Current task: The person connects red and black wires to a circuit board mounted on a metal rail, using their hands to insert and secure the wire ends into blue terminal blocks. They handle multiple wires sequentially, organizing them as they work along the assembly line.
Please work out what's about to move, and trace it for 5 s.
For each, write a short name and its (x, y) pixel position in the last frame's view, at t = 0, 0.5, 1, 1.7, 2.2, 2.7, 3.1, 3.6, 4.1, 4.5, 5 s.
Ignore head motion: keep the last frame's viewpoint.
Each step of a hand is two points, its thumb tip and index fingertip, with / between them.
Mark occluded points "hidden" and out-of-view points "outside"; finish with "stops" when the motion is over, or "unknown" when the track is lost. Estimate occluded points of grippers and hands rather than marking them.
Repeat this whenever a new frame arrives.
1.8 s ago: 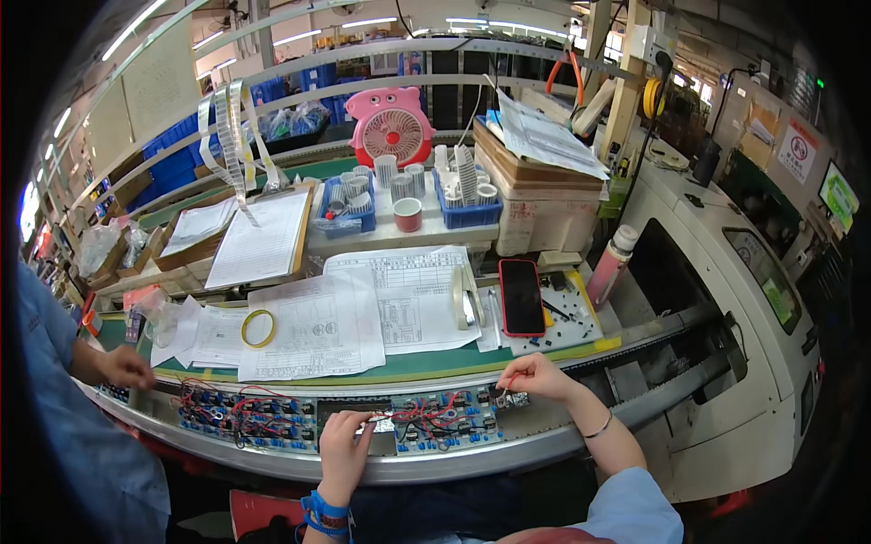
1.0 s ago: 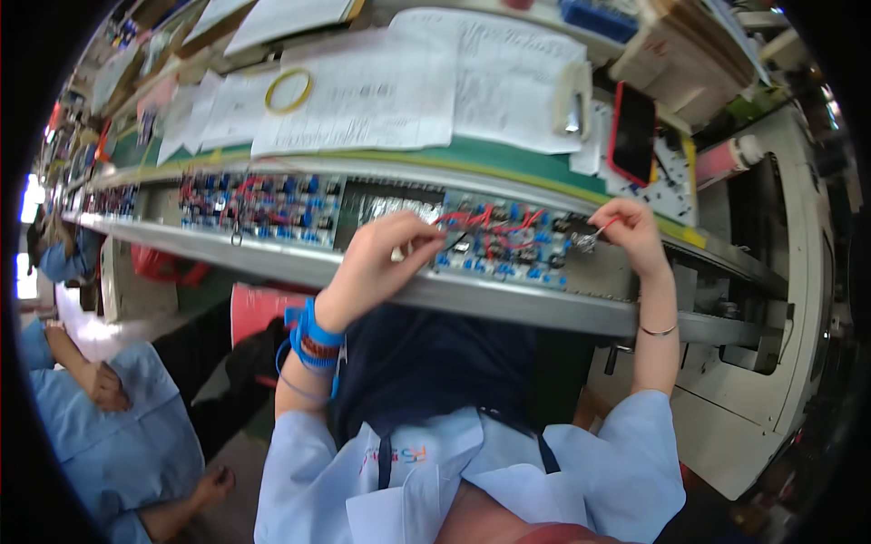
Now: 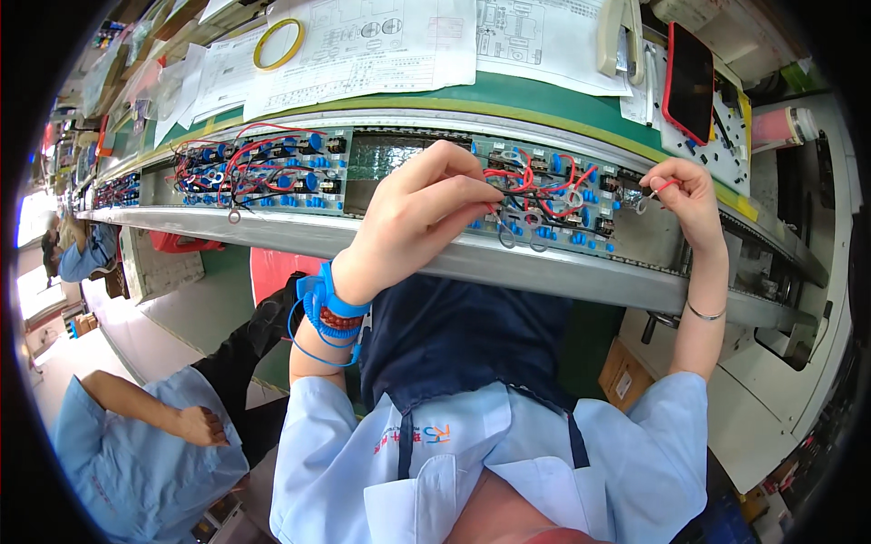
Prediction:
red wire with ring terminal: (668, 184) (667, 186) (669, 185) (674, 182) (673, 183) (671, 182) (676, 179) (680, 173) (680, 167) (710, 172) (704, 170)
black wire with ring terminal: (520, 196) (507, 196) (461, 182) hidden hidden hidden (485, 185) (462, 179) (456, 181) stops
red wire with ring terminal: (504, 173) (504, 173) (463, 174) (493, 164) (511, 174) (528, 184) (461, 168) stops
left hand: (482, 209)/(493, 195) (460, 215)/(484, 196) (416, 201)/(430, 169) (481, 173)/(489, 145) (542, 183)/(582, 166) (519, 223)/(569, 201) (452, 217)/(464, 184) (428, 203)/(430, 184) (423, 200)/(425, 185) (453, 242)/(457, 235) (475, 254)/(485, 230)
right hand: (650, 183)/(644, 182) (651, 185)/(647, 183) (655, 181)/(649, 184) (660, 178)/(653, 182) (654, 183)/(648, 182) (654, 182)/(648, 181) (660, 174)/(652, 178) (669, 165)/(659, 166) (685, 158)/(671, 156) (727, 143)/(694, 140) (732, 152)/(705, 151)

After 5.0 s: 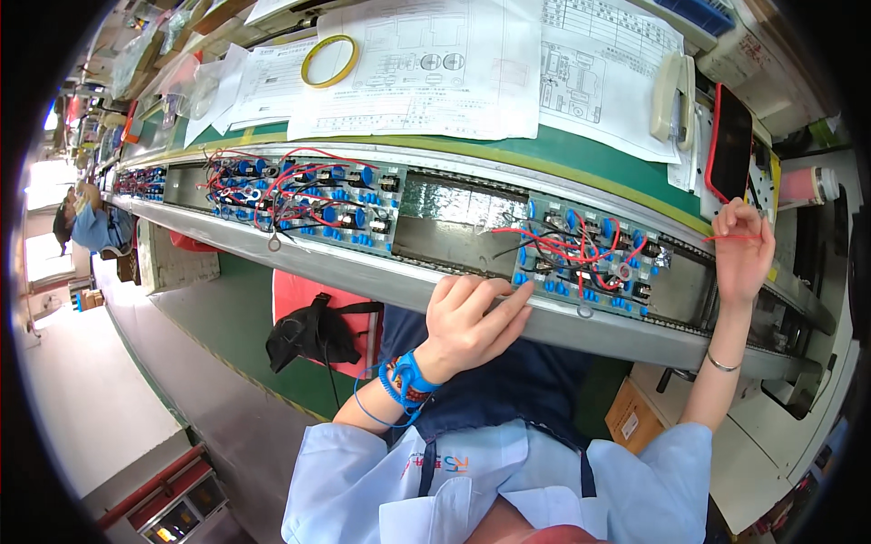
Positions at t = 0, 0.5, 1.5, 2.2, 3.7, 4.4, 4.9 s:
red wire with ring terminal: (525, 234) (525, 234) (525, 234) (525, 234) (576, 227) (610, 249) (563, 225)
left hand: (517, 307)/(531, 286) (433, 185)/(441, 162) (349, 99)/(382, 74) (467, 281)/(471, 271) (554, 222)/(593, 206) (565, 264)/(615, 242) (536, 234)/(575, 215)

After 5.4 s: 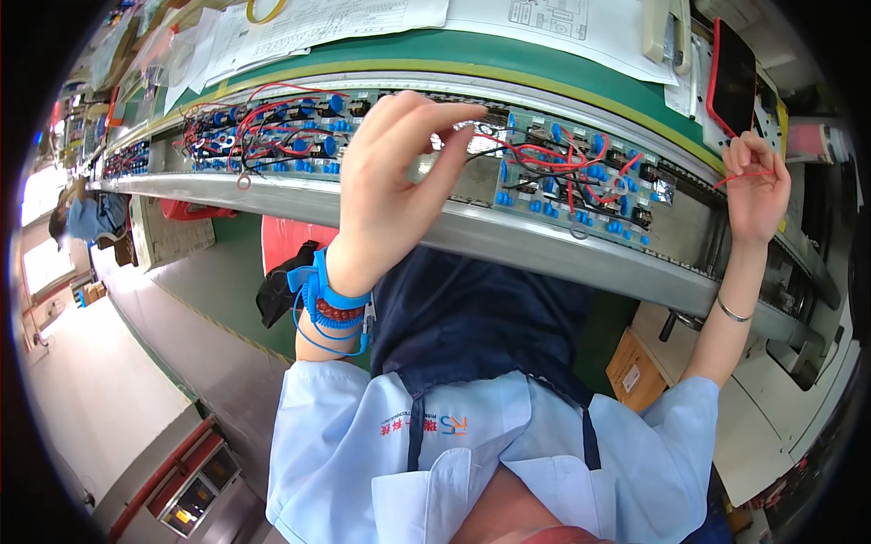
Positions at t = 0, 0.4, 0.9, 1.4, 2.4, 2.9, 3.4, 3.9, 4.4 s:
red wire with ring terminal: (746, 174) (744, 174) (745, 173) (746, 175) (744, 174) (746, 173) (749, 171) (748, 169) (734, 219)
red wire with ring terminal: (505, 146) (489, 135) (510, 143) (526, 151) (490, 146) (490, 146) (490, 146) (492, 134) (486, 136)
left hand: (461, 138)/(477, 114) (447, 172)/(441, 141) (479, 153)/(487, 128) (519, 178)/(515, 149) (450, 173)/(438, 134) (448, 184)/(440, 160) (466, 176)/(461, 142) (477, 140)/(486, 119) (476, 256)/(481, 240)
right hand: (774, 155)/(748, 139) (774, 154)/(746, 138) (773, 153)/(747, 137) (774, 157)/(747, 137) (773, 155)/(746, 137) (774, 156)/(747, 137) (776, 154)/(750, 138) (776, 153)/(751, 137) (804, 216)/(762, 208)

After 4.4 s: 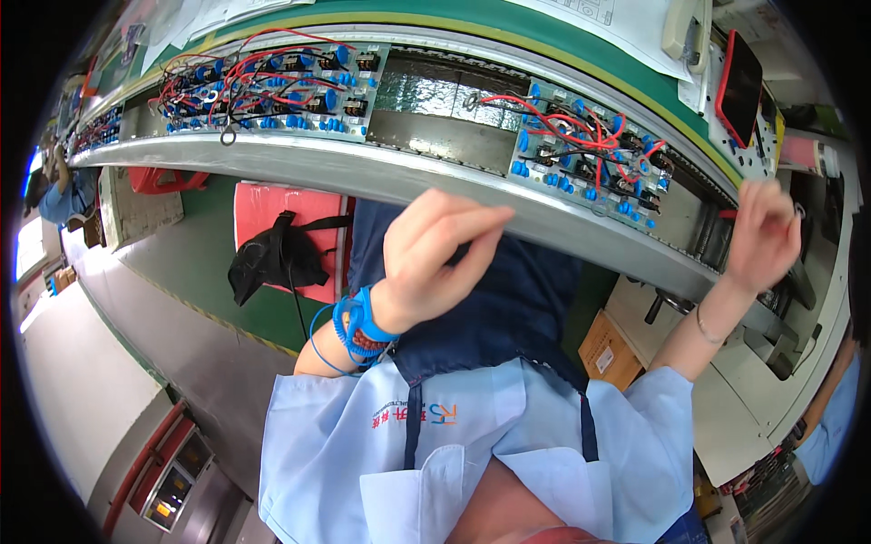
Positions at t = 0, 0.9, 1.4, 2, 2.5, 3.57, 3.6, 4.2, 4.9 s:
red wire with ring terminal: (735, 214) (451, 294) (360, 298) (314, 254) (310, 237) (305, 283) (305, 283) (383, 295) (467, 284)
circuit board with blue components and wires: (591, 152) (591, 152) (602, 157) (641, 176) (723, 224) (727, 234) stops
circuit board with blue components and wires: (310, 90) (310, 90) (310, 90) (310, 90) (310, 90) (325, 92) (327, 91) (488, 115) (505, 127)
left hand: (490, 226)/(504, 209) (411, 280)/(429, 260) (333, 236)/(332, 229) (323, 205)/(323, 198) (312, 183)/(315, 174) (284, 219)/(283, 216) (283, 220)/(284, 216) (363, 229)/(355, 224) (425, 272)/(438, 240)
right hand: (799, 221)/(763, 208) (476, 310)/(475, 291) (434, 207)/(462, 161) (519, 206)/(550, 167) (656, 224)/(673, 209) (401, 114)/(409, 117) (403, 114)/(410, 118) (574, 169)/(585, 175) (495, 330)/(483, 300)

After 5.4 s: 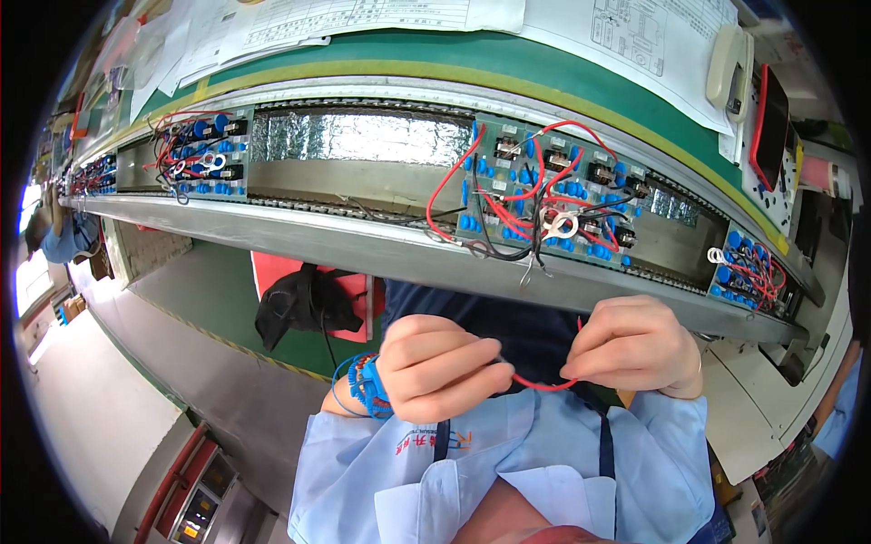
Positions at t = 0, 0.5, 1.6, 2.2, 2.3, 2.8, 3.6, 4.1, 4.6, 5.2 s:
red wire with ring terminal: (547, 388) (737, 267) (751, 214) (756, 201) (754, 203) (745, 239) (738, 236) (733, 175) (713, 172) (827, 285)
long black wire with ring terminal: (401, 220) (401, 220) (401, 220) (401, 220) (401, 220) (401, 220) (397, 199) (411, 182) (406, 184) (400, 212)
left hand: (502, 370)/(501, 363) (372, 274)/(368, 260) (406, 278)/(404, 263) (401, 282)/(400, 273) (402, 280)/(401, 271) (383, 259)/(378, 250) (412, 224)/(414, 197) (390, 202)/(398, 171) (385, 201)/(397, 183) (377, 221)/(389, 209)
right hand: (576, 378)/(567, 378) (738, 276)/(726, 263) (725, 200)/(717, 172) (743, 193)/(730, 166) (745, 199)/(733, 172) (746, 249)/(742, 221) (739, 248)/(731, 228) (702, 174)/(690, 155) (684, 180)/(674, 165) (798, 262)/(801, 251)

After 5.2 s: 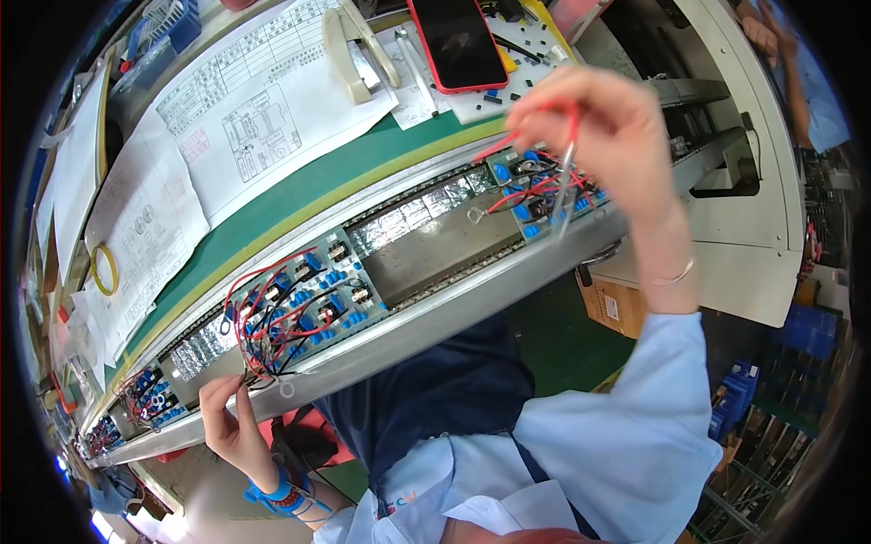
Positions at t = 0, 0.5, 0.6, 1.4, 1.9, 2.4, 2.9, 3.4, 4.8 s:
red wire with ring terminal: (558, 109) (556, 124) (553, 131) (544, 144) (544, 144) (551, 168) (537, 161) hidden hidden
long black wire with ring terminal: (245, 378) (243, 390) (244, 389) (246, 389) (246, 388) (246, 385) (261, 367) (279, 347) (304, 372)
left hand: (241, 390)/(236, 381) (242, 401)/(236, 393) (242, 401)/(237, 392) (243, 403)/(238, 393) (242, 402)/(237, 393) (241, 399)/(238, 389) (261, 375)/(253, 364) (267, 368)/(256, 361) (233, 335)/(229, 298)
right hand: (527, 131)/(514, 117) (528, 140)/(515, 134) (526, 142)/(510, 137) (526, 153)/(508, 147) (523, 152)/(504, 146) (540, 165)/(523, 166) (600, 139)/(570, 135) (407, 308)/(372, 319) (405, 325)/(390, 324)

